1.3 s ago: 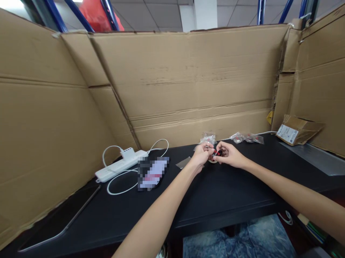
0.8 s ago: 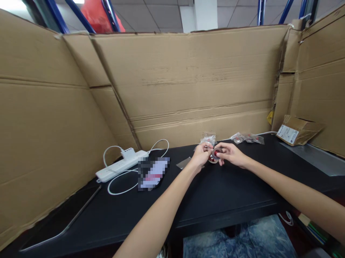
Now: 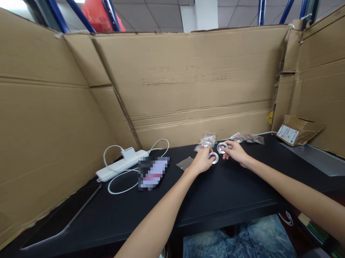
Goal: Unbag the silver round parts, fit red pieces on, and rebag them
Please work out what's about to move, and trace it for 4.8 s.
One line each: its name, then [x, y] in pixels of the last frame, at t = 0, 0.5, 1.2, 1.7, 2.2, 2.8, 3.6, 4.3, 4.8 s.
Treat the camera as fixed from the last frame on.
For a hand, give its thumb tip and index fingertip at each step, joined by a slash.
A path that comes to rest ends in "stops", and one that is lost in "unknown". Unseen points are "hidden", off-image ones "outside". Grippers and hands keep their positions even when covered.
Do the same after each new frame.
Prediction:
silver ring part: [214, 158] [216, 153] [214, 150] [214, 150] [215, 148] [216, 148] [218, 146] stops
left hand: [215, 158]/[214, 155] [219, 153]/[216, 154] [213, 147]/[216, 149] [213, 145]/[215, 144] [214, 143]/[215, 144] [216, 145]/[215, 145] [217, 145]/[216, 145] [218, 146]/[217, 146] [219, 146]/[216, 146]
right hand: [220, 149]/[220, 148] [221, 149]/[214, 147] [218, 153]/[211, 147] [218, 150]/[213, 143] [218, 150]/[214, 142] [222, 146]/[218, 146] [220, 152]/[217, 144] [220, 153]/[218, 145] [222, 152]/[219, 147]

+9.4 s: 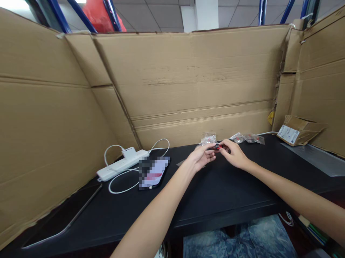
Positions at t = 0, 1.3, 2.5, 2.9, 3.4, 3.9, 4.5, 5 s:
small clear plastic bag: [182, 163] [182, 163] [182, 163] [182, 163] [193, 167] [195, 167] [198, 148] [207, 152]
left hand: [216, 144]/[216, 146] [215, 145]/[217, 146] [221, 146]/[215, 147] [214, 141]/[211, 141] [191, 168]/[197, 158] [185, 171]/[194, 162] [197, 149]/[198, 149] [203, 152]/[206, 152]

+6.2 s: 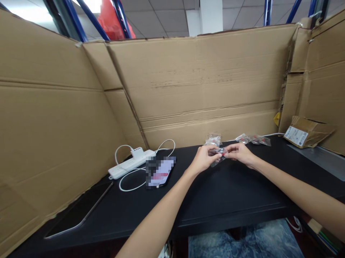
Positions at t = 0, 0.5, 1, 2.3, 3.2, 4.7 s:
silver round part with red piece: [222, 152] [222, 151] [222, 152] [224, 157] [225, 158] [225, 160]
silver ring part: [220, 151] [221, 150] [221, 152] [224, 157] [225, 158] [225, 160]
small clear plastic bag: [217, 157] [219, 158] [220, 158] [224, 156] stops
left hand: [224, 156]/[223, 152] [224, 154]/[222, 151] [226, 154]/[223, 151] [219, 145]/[218, 148] [220, 148]/[222, 143] [224, 151]/[225, 144]
right hand: [224, 156]/[223, 153] [224, 153]/[225, 152] [224, 153]/[223, 154] [228, 145]/[229, 146] [229, 144]/[229, 141] [224, 150]/[225, 152]

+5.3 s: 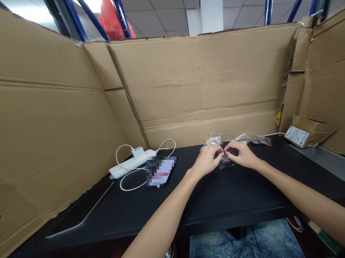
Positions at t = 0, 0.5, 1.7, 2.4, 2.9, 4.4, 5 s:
silver round part with red piece: [225, 159] hidden hidden [227, 159] [231, 157] [219, 151] [242, 139]
silver ring part: [225, 159] hidden hidden hidden [230, 157] [218, 151] [241, 140]
small clear plastic bag: [226, 160] [225, 160] [224, 161] [226, 159] [230, 156] [219, 149] [242, 136]
left hand: [223, 154]/[224, 157] [224, 156]/[224, 157] [222, 157]/[222, 157] [220, 156]/[219, 157] [218, 153]/[219, 149] [216, 145]/[216, 150] [214, 142]/[215, 147]
right hand: [227, 153]/[225, 154] [227, 155]/[226, 156] [228, 156]/[227, 156] [229, 155]/[227, 154] [233, 151]/[232, 151] [229, 150]/[229, 145] [242, 138]/[245, 141]

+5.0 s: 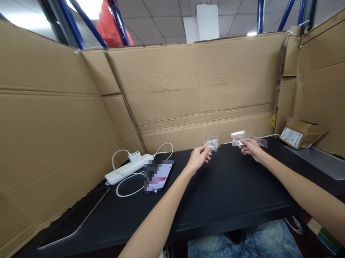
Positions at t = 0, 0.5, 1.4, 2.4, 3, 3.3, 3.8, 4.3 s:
clear bag holding silver and red parts: [212, 145] [212, 145] [212, 145] [213, 149] [216, 149] [216, 150] [213, 153] [213, 153]
left hand: [211, 145]/[213, 150] [212, 147]/[215, 155] [212, 159]/[208, 151] [207, 157]/[210, 152] [214, 152]/[213, 152] [212, 150]/[213, 150] [215, 152]/[212, 151] [209, 148]/[208, 152]
right hand: [239, 141]/[242, 143] [248, 142]/[252, 138] [232, 154]/[230, 152] [225, 154]/[224, 148] [224, 150]/[227, 150] [225, 150]/[222, 149] [224, 155]/[217, 153] [224, 152]/[218, 151]

